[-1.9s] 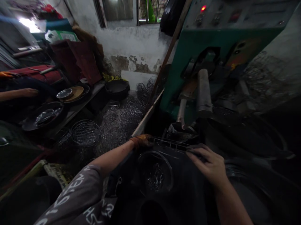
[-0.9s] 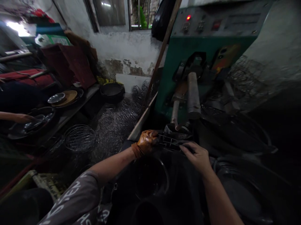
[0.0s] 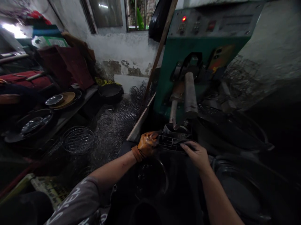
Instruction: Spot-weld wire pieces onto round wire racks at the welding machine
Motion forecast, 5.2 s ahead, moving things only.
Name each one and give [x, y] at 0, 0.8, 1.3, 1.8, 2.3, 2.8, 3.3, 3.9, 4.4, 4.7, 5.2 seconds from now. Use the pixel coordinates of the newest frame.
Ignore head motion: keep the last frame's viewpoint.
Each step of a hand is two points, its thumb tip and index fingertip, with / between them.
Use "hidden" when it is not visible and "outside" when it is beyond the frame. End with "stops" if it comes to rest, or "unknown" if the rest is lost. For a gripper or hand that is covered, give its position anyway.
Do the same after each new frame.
round wire rack: [171, 142] [174, 140] [175, 137] [176, 136] [176, 134] [175, 133] [176, 133] [175, 133] [176, 133] stops
left hand: [161, 147]/[161, 138] [162, 146]/[161, 139] [164, 141]/[165, 133] [164, 139]/[165, 132] [164, 137]/[165, 130] [165, 137]/[165, 129] [165, 138]/[165, 130] [165, 137]/[166, 130] [166, 138]/[165, 129] [167, 138]/[165, 130] [165, 135]/[165, 128]
right hand: [181, 144]/[181, 145] [184, 139]/[186, 142] [185, 135]/[188, 138] [185, 132]/[187, 136] [184, 131]/[187, 135] [184, 132]/[187, 135] [184, 132]/[187, 135] [184, 132]/[187, 136] [185, 132]/[188, 135] [184, 132]/[187, 136] [189, 135]/[189, 134]

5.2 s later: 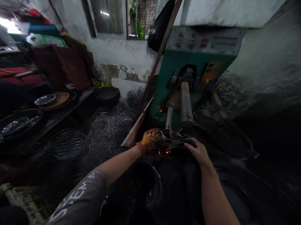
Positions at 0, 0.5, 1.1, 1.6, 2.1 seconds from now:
round wire rack: [174, 139] [172, 140] [170, 147] [169, 150] [167, 150]
left hand: [161, 142]/[161, 134] [160, 140]/[161, 134] [157, 147]/[156, 145] [156, 151]/[154, 150] [155, 151]/[151, 150]
right hand: [184, 142]/[184, 141] [182, 141]/[181, 141] [181, 151]/[179, 152] [180, 153]/[179, 155] [177, 152]/[175, 153]

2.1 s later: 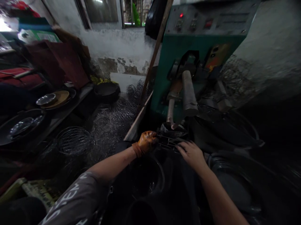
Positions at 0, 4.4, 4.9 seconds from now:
round wire rack: [168, 142] [165, 131] [169, 133]
right hand: [178, 143]/[176, 145] [179, 131]/[176, 132] [188, 141]/[186, 134]

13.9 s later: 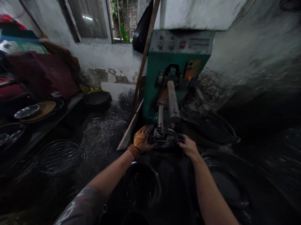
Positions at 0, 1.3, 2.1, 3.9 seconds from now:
round wire rack: [166, 138] [162, 146] [162, 146] [163, 138]
left hand: [157, 143]/[153, 127] [155, 148]/[154, 147] [155, 146]/[154, 145] [161, 136]/[160, 135]
right hand: [181, 141]/[179, 135] [170, 147]/[167, 144] [169, 145]/[166, 143] [168, 130]/[166, 128]

